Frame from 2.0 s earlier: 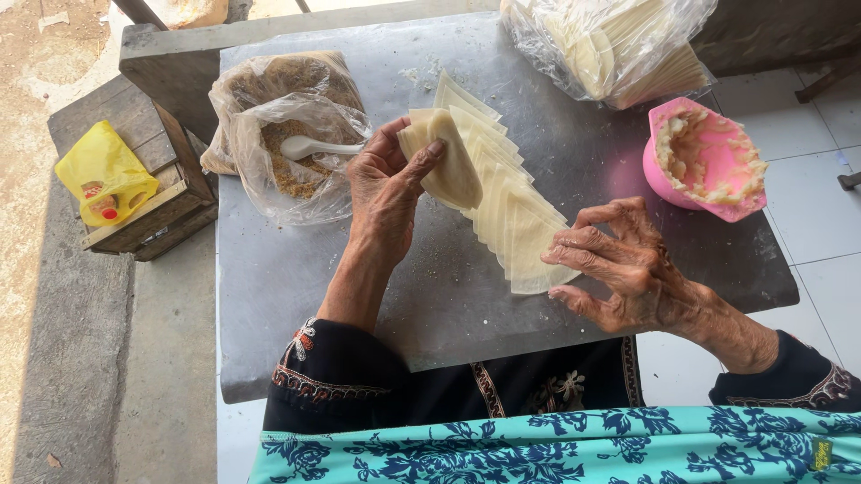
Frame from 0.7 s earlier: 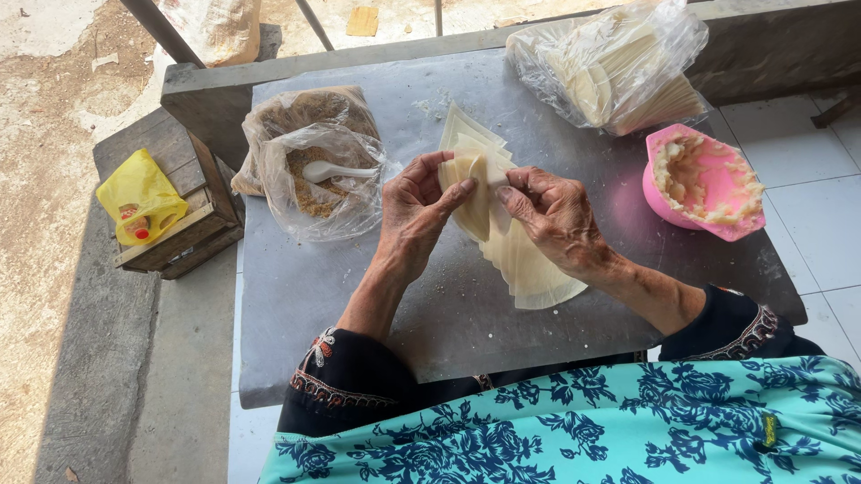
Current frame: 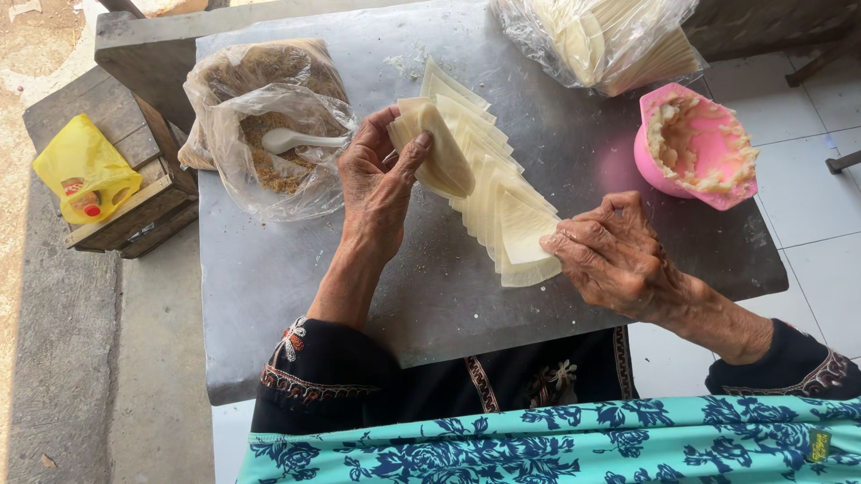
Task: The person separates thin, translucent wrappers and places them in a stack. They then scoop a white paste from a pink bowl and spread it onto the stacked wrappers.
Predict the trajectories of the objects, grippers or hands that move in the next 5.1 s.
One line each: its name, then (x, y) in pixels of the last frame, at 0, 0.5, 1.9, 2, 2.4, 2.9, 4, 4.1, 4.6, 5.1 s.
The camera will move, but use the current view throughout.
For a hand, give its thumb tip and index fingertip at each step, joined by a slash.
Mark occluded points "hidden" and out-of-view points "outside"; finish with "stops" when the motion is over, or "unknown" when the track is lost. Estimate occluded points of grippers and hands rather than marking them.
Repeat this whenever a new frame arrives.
stack of fan-shaped wrappers: (435, 148) (437, 150) (455, 158) (457, 154) (448, 147) (446, 151) (469, 156) stops
thin translucent wrapper: (530, 242) (541, 260) (547, 258) (547, 258) (547, 258) hidden hidden hidden hidden hidden
thin translucent wrapper: hidden hidden (484, 155) (497, 151) (553, 184) (553, 265) stops
left hand: (427, 137)/(412, 109) (429, 141)/(415, 113) (459, 152)/(446, 114) (455, 146)/(441, 111) (442, 139)/(425, 107) (442, 142)/(425, 109) (458, 149)/(453, 114) (459, 150)/(456, 116) (458, 147)/(457, 113) (463, 153)/(462, 116)
right hand: (559, 252)/(550, 241) (558, 289)/(547, 276) (492, 164)/(489, 157) (506, 154)/(499, 145) (579, 193)/(581, 185) (570, 295)/(559, 283) (543, 212)/(541, 187) (508, 181)/(506, 154) (493, 168)/(487, 146) (488, 189)/(488, 148)

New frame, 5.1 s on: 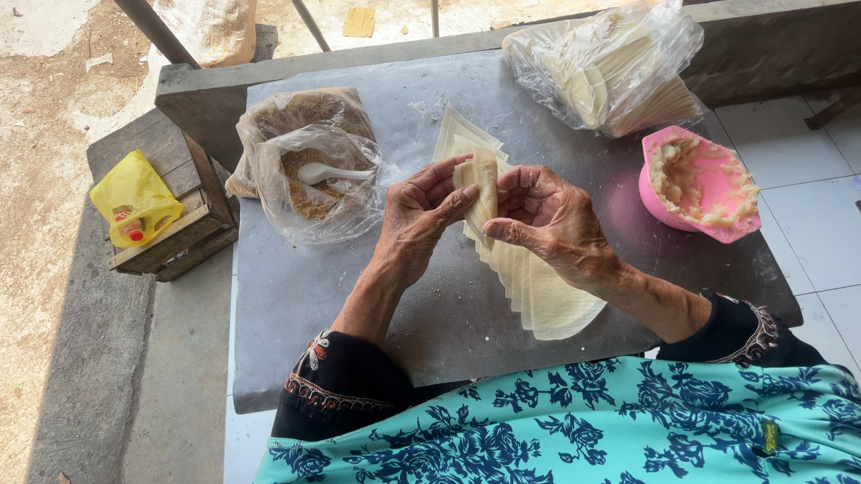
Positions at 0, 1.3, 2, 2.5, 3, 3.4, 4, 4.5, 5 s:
stack of fan-shaped wrappers: (480, 195) (473, 200) (459, 201) (461, 205) (476, 207) (480, 210) (484, 217) (479, 213) (472, 215)
thin translucent wrapper: hidden (492, 197) (593, 274) (570, 316) (570, 316) (570, 316) (570, 316) (570, 316) hidden
thin translucent wrapper: hidden hidden hidden hidden hidden hidden hidden (526, 216) (568, 329)
left hand: (472, 193)/(472, 159) (494, 212)/(473, 163) (465, 190)/(451, 157) (466, 194)/(453, 161) (475, 197)/(467, 163) (476, 201)/(472, 167) (475, 205)/(475, 179) (472, 197)/(470, 168) (466, 199)/(461, 173)
right hand: (496, 227)/(496, 188) (496, 214)/(495, 197) (596, 267)/(600, 257) (584, 346)/(574, 338) (573, 356)/(578, 324) (504, 218)/(506, 198) (490, 247)/(494, 205) (542, 219)/(532, 209) (589, 330)/(581, 323)

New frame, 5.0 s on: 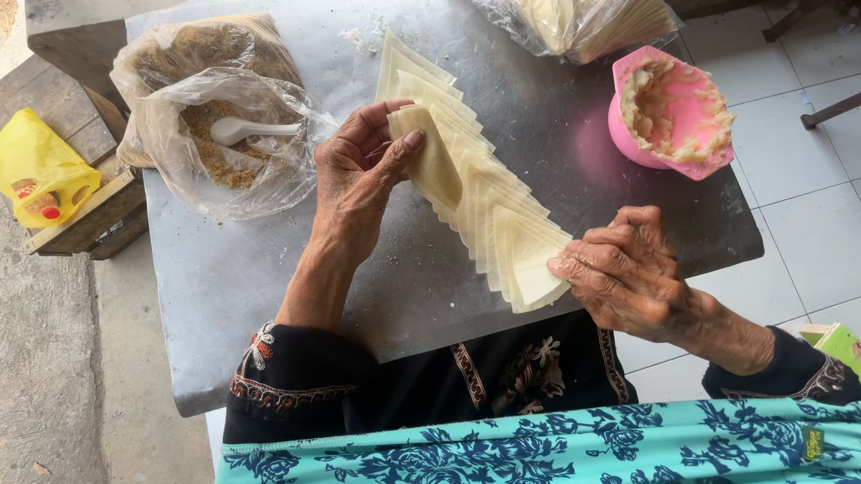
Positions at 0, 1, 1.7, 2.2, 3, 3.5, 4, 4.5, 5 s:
stack of fan-shaped wrappers: (428, 156) (358, 112) (432, 153) (447, 161) (274, 203) (257, 267) (251, 278) stops
thin translucent wrapper: (541, 274) (512, 275) stops
pink bowl of paste: (670, 114) (670, 114) (670, 114) (670, 114) (670, 114) (670, 114) (670, 114) (610, 138) (626, 181)
left hand: (419, 138)/(411, 106) (337, 103)/(315, 83) (412, 136)/(409, 102) (431, 172)/(415, 117) (256, 205)/(238, 176) (227, 273)/(148, 236) (233, 268)/(173, 253) (518, 322)/(501, 280) (488, 270)/(507, 224)
right hand: (562, 272)/(554, 266) (540, 201)/(540, 186) (463, 151)/(430, 117) (474, 149)/(471, 126) (460, 93)/(452, 103) (443, 108)/(441, 103) (623, 161)/(641, 115) (587, 180)/(573, 183) (629, 224)/(614, 213)

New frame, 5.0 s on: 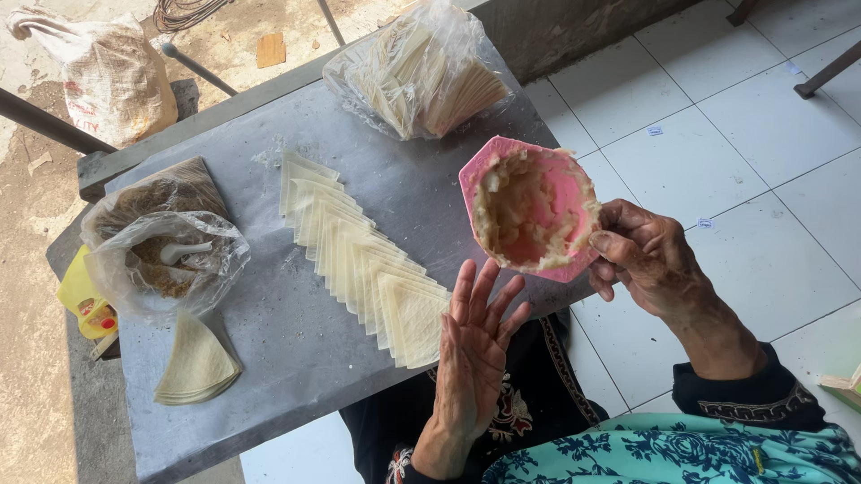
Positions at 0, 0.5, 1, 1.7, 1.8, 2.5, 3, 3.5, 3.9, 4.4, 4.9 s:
pink bowl of paste: (530, 208) (517, 280) (540, 281) (535, 258) (532, 246) (519, 201) stops
lump of white paste: hidden hidden hidden (562, 297) (575, 284) (544, 223) (532, 218) (536, 205) (521, 250) (444, 286) (449, 264)
left hand: (448, 313)/(474, 262) (437, 281)/(494, 237) (458, 274)/(530, 256) (454, 277)/(508, 243) (474, 268)/(502, 234) (486, 205)/(443, 172) (549, 273)/(514, 221) (558, 284)/(525, 229) (446, 317)/(374, 275) (445, 315)/(364, 281) (471, 316)/(398, 280)
right hand: (601, 239)/(586, 229) (618, 292)/(618, 268) (543, 309)/(525, 295) (592, 297)/(569, 285) (601, 292)/(582, 268) (574, 250)/(560, 219) (558, 240)/(541, 215) (526, 230)/(541, 202) (524, 272)/(525, 242) (447, 296)/(440, 274) (453, 284)/(469, 250)

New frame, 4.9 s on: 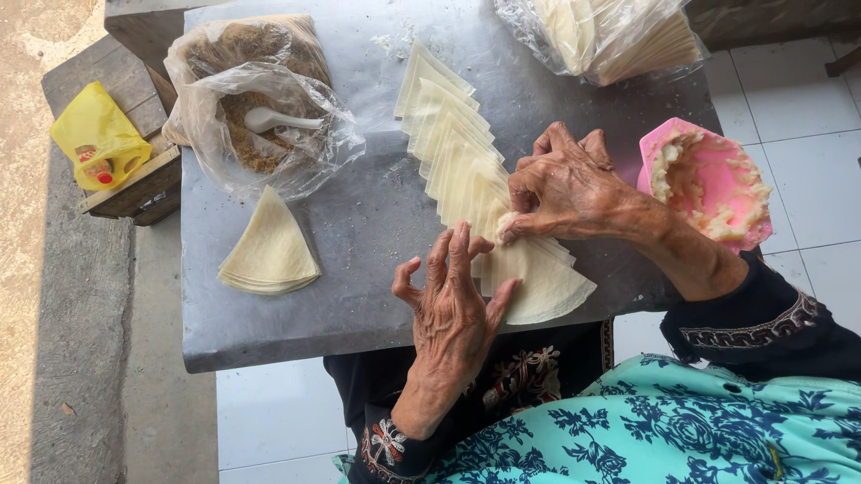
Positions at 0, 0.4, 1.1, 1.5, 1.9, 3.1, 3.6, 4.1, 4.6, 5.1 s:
lump of white paste: (504, 226) (494, 207) (462, 165) (455, 149) (453, 126) (429, 99) (434, 102) (437, 111) (425, 93) (430, 54)
left hand: (516, 287)/(460, 227) (516, 289)/(471, 234) (508, 283)/(466, 215) (513, 289)/(458, 190) (521, 286)/(467, 185) (450, 181)/(393, 111) (450, 148)/(399, 80) (448, 154)/(414, 120) (444, 149)/(414, 119) (441, 146)/(416, 119)
right hand: (504, 248)/(529, 217) (495, 227)/(518, 195) (466, 181)/(483, 152) (459, 161)/(480, 137) (454, 135)/(477, 112) (421, 113)/(444, 87) (428, 108)/(450, 87) (437, 111)/(451, 87) (423, 98)/(438, 74) (398, 46)/(421, 39)

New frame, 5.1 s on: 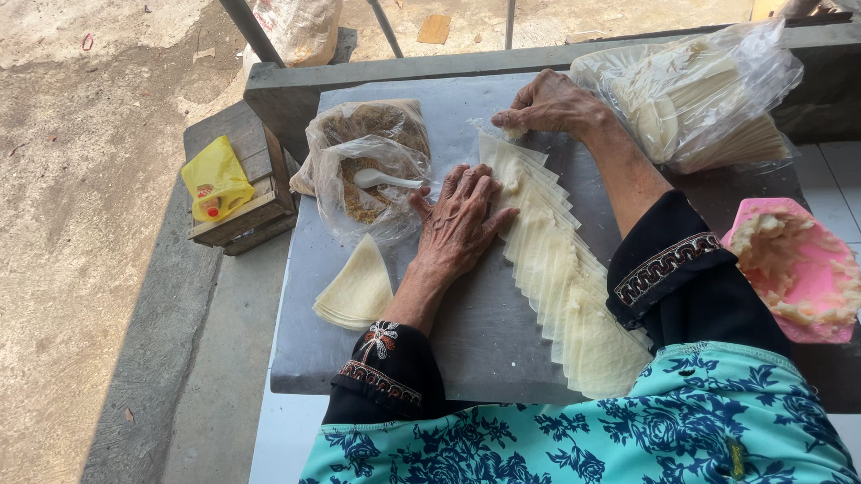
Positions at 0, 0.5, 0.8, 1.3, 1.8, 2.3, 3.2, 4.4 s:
lump of white paste: (513, 132) (513, 154) (516, 135) (517, 143) (525, 122) (518, 157) (505, 136) hidden
right hand: (485, 125)/(505, 118) (508, 161)/(512, 145) (495, 122)/(508, 119) (504, 129)/(521, 127) (513, 122)/(520, 108) (518, 153)/(522, 147) (498, 126)/(504, 116) (542, 170)/(546, 158)

